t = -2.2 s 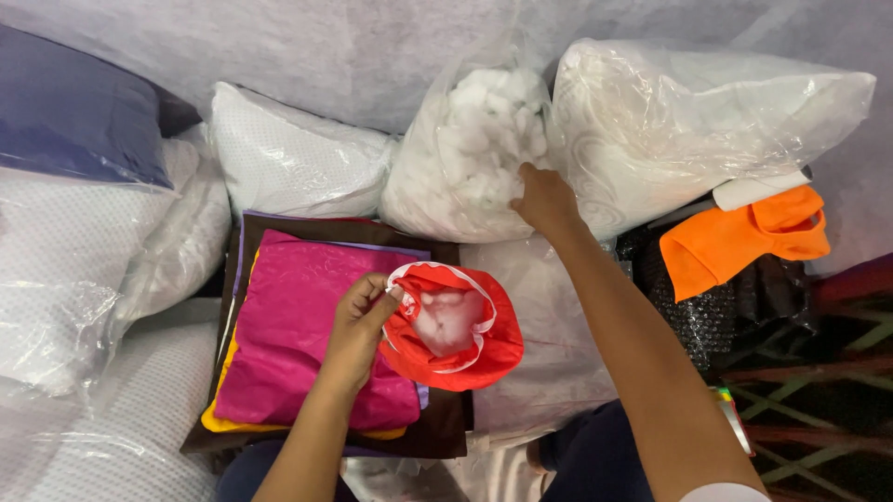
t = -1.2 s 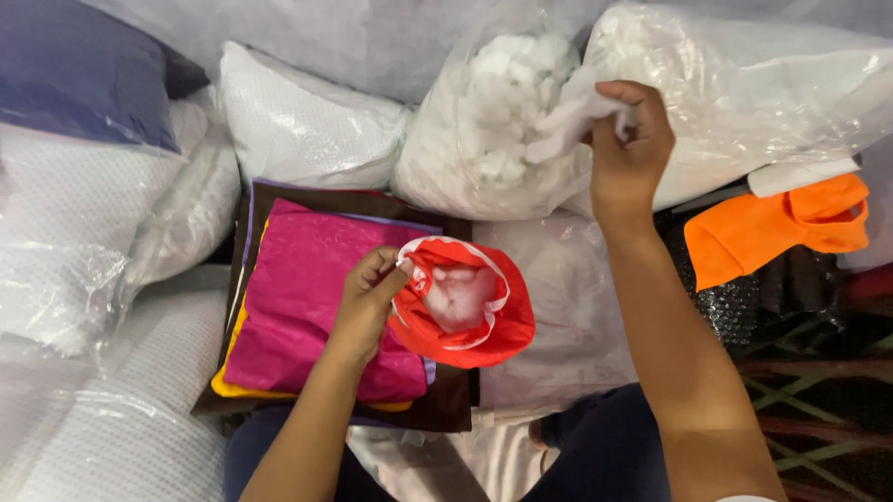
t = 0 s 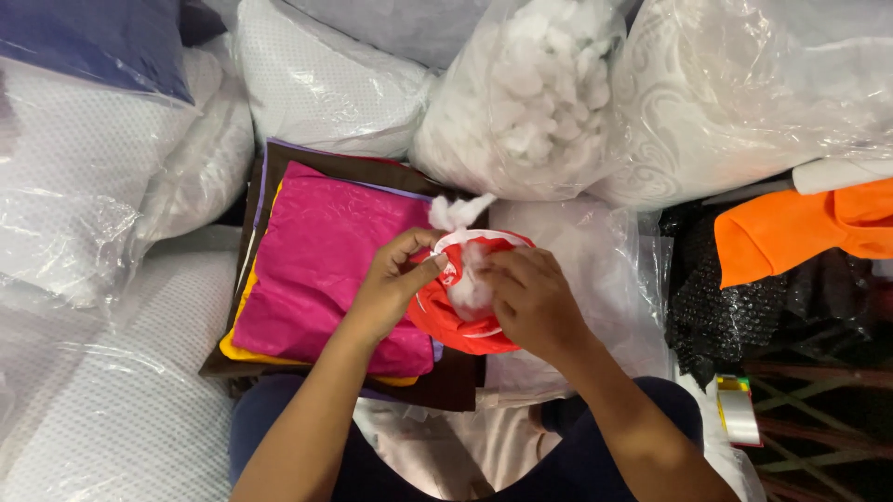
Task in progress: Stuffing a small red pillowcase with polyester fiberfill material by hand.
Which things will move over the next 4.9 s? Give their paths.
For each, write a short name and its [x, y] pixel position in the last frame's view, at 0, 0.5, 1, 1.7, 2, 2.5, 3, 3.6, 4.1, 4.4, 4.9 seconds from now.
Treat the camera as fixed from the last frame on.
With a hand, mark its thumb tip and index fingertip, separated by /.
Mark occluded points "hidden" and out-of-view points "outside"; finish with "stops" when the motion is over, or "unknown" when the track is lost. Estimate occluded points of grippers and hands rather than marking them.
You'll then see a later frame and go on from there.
small red pillowcase with white zipper: [467, 296] [480, 301] [467, 281] [487, 270] [461, 282] [431, 329] [487, 330] [477, 316] [484, 319] [491, 329] [492, 319]
tuft of white fiberfill: [465, 251] [465, 222] [465, 261] hidden hidden hidden hidden hidden hidden hidden hidden
left hand: [446, 259]/[446, 252] [445, 264]/[445, 260] [429, 239]/[429, 236] [402, 236]/[401, 229] [387, 227]/[390, 221] [354, 298]/[367, 284] [387, 305]/[413, 279] [389, 306]/[412, 281] [412, 295]/[428, 293] [428, 294]/[439, 297] [435, 318]/[451, 277]
right hand: [495, 281]/[481, 274] [466, 216]/[458, 205] [468, 333]/[477, 293] [551, 304]/[559, 298] [492, 354]/[502, 333] [468, 305]/[465, 269] [460, 346]/[462, 293] [472, 310]/[454, 281] [541, 304]/[522, 278] [451, 351]/[450, 313] [516, 281]/[494, 271]

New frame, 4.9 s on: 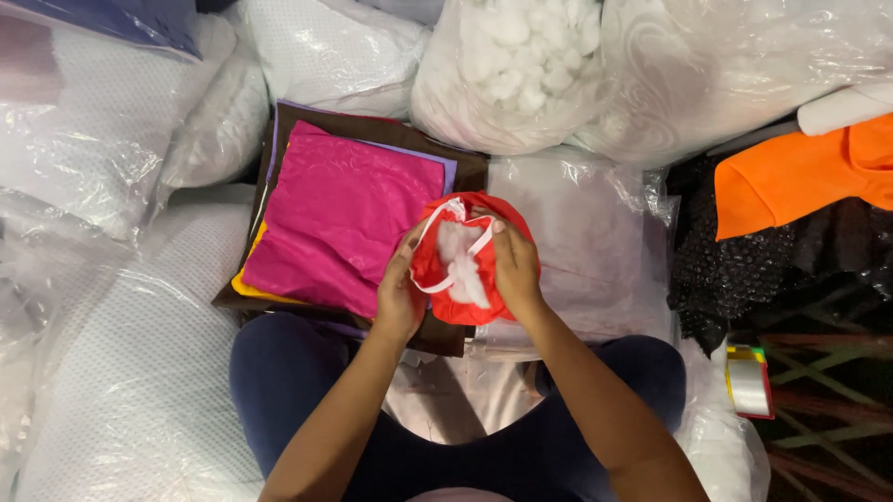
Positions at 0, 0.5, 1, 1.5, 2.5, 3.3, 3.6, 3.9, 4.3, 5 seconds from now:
small red pillowcase with white zipper: [470, 258] [460, 236] [467, 243] [460, 250] [471, 253] [480, 251] [495, 245] [484, 242] [462, 242] [466, 237]
left hand: [409, 250]/[431, 216] [424, 235]/[386, 203] [440, 253]/[424, 213] [409, 250]/[397, 206] [449, 253]/[435, 216] [405, 235]/[406, 202] [453, 228]/[463, 188] [442, 233]/[451, 199] [426, 227]/[430, 190] [424, 224]/[422, 181]
right hand: [496, 222]/[477, 214] [472, 289]/[490, 230] [463, 246]/[459, 221] [490, 232]/[477, 232] [451, 259]/[446, 240] [533, 233]/[510, 213] [475, 251]/[459, 214] [492, 231]/[490, 202] [496, 217]/[486, 193] [516, 223]/[510, 193]

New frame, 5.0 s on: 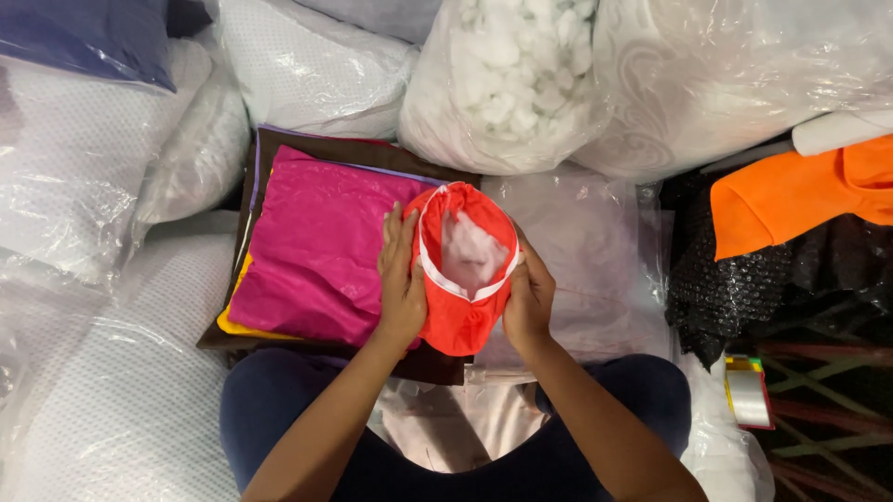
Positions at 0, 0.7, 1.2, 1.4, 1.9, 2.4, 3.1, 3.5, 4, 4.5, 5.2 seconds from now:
small red pillowcase with white zipper: [462, 268] [448, 276] [437, 273] [431, 279] [437, 278] [436, 280] [437, 279] [432, 275] [435, 278] [433, 277] [437, 288]
left hand: [417, 255]/[414, 211] [431, 247]/[417, 236] [421, 252]/[430, 231] [425, 255]/[432, 238] [445, 273]/[426, 234] [421, 259]/[426, 232] [445, 265]/[417, 229] [438, 268]/[410, 235] [419, 263]/[418, 239] [395, 257]/[402, 241] [441, 282]/[427, 249]
right hand: [513, 252]/[505, 222] [499, 262]/[482, 238] [433, 288]/[426, 260] [425, 299]/[417, 276] [433, 283]/[424, 249] [436, 279]/[423, 259] [467, 261]/[446, 245] [439, 281]/[426, 250] [440, 305]/[428, 257] [462, 253]/[448, 243] [424, 300]/[415, 277]

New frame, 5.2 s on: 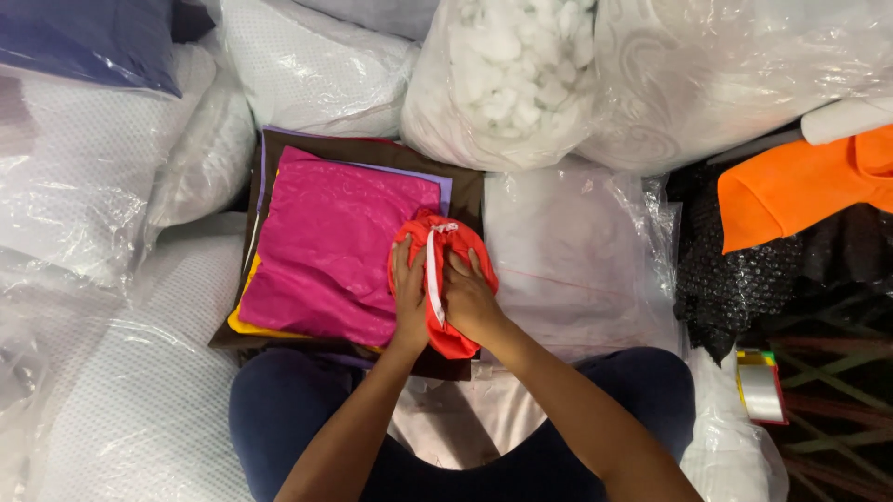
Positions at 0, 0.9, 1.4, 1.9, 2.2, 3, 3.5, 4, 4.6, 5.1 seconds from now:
small red pillowcase with white zipper: [441, 283] [431, 275] [440, 274] [441, 279] [442, 278] [454, 273] [442, 282] [444, 287] [454, 275] [458, 274]
left hand: [445, 277]/[431, 244] [372, 255]/[363, 249] [330, 297]/[323, 288] [331, 315]/[323, 301] [331, 319]/[324, 303] [364, 286]/[355, 264] [390, 266]/[382, 239] [409, 265]/[404, 246] [398, 256]/[414, 249] [389, 258]/[410, 243]
right hand: [428, 295]/[420, 272] [466, 256]/[487, 213] [438, 301]/[426, 273] [411, 296]/[413, 270] [427, 297]/[426, 292] [426, 289]/[416, 270] [442, 285]/[431, 266] [477, 245]/[502, 226] [441, 296]/[440, 261] [430, 293]/[442, 253]

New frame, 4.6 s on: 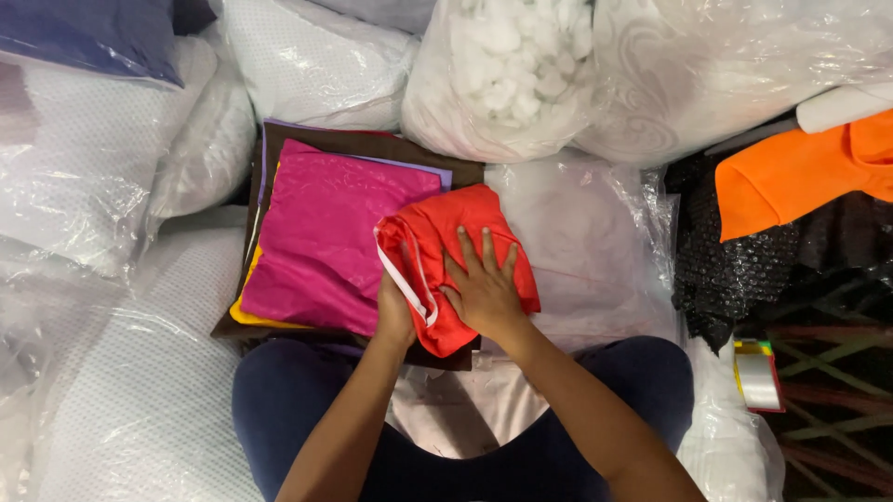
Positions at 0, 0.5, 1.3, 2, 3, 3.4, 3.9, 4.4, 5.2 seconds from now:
small red pillowcase with white zipper: [456, 268] [461, 266] [459, 261] [441, 268] [437, 223] [436, 257] stops
left hand: [400, 250]/[415, 243] [392, 251]/[413, 236] [407, 251]/[407, 234] [371, 236]/[392, 233] [382, 257]/[344, 211] [446, 349]/[469, 304] [429, 275]/[410, 236] [429, 275]/[409, 234] [445, 233]/[442, 204]
right hand: [443, 289]/[442, 254] [432, 285]/[444, 245] [516, 241]/[504, 225] [459, 256]/[458, 217] [494, 227]/[514, 198] [534, 221]/[536, 207] [435, 276]/[429, 244] [442, 258]/[435, 227] [445, 261]/[456, 226]

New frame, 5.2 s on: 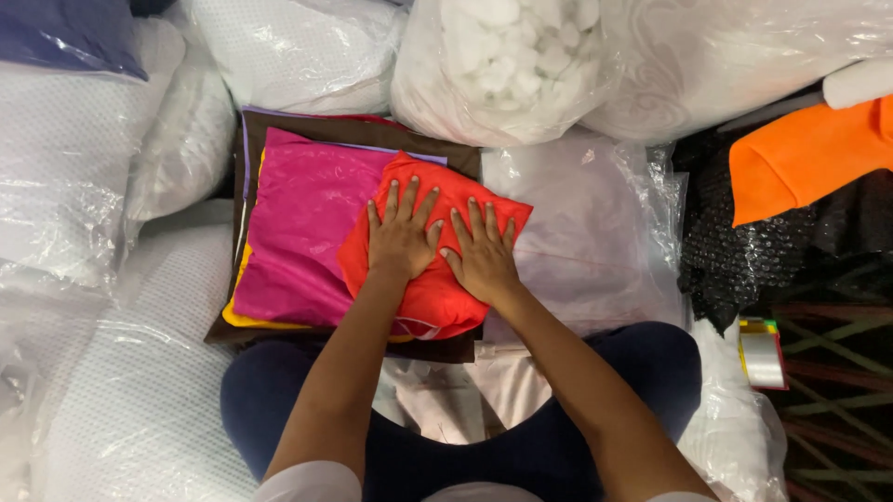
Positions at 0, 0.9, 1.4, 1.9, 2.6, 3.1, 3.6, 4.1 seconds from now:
small red pillowcase with white zipper: [434, 247] [439, 242] [440, 229] [460, 245] [450, 239] [451, 242] [451, 231] [431, 238]
left hand: [441, 222]/[437, 190] [358, 282]/[371, 258] [381, 251]/[363, 216] [385, 211]/[370, 185] [362, 189]/[375, 179] [352, 168]/[370, 167] [363, 177]/[351, 162] [362, 249]/[329, 238]
right hand: [442, 251]/[453, 213] [478, 290]/[489, 266] [483, 269]/[500, 228] [553, 219]/[555, 217] [546, 230]/[535, 224] [554, 226]/[543, 226] [524, 226]/[525, 220] [473, 288]/[480, 287]

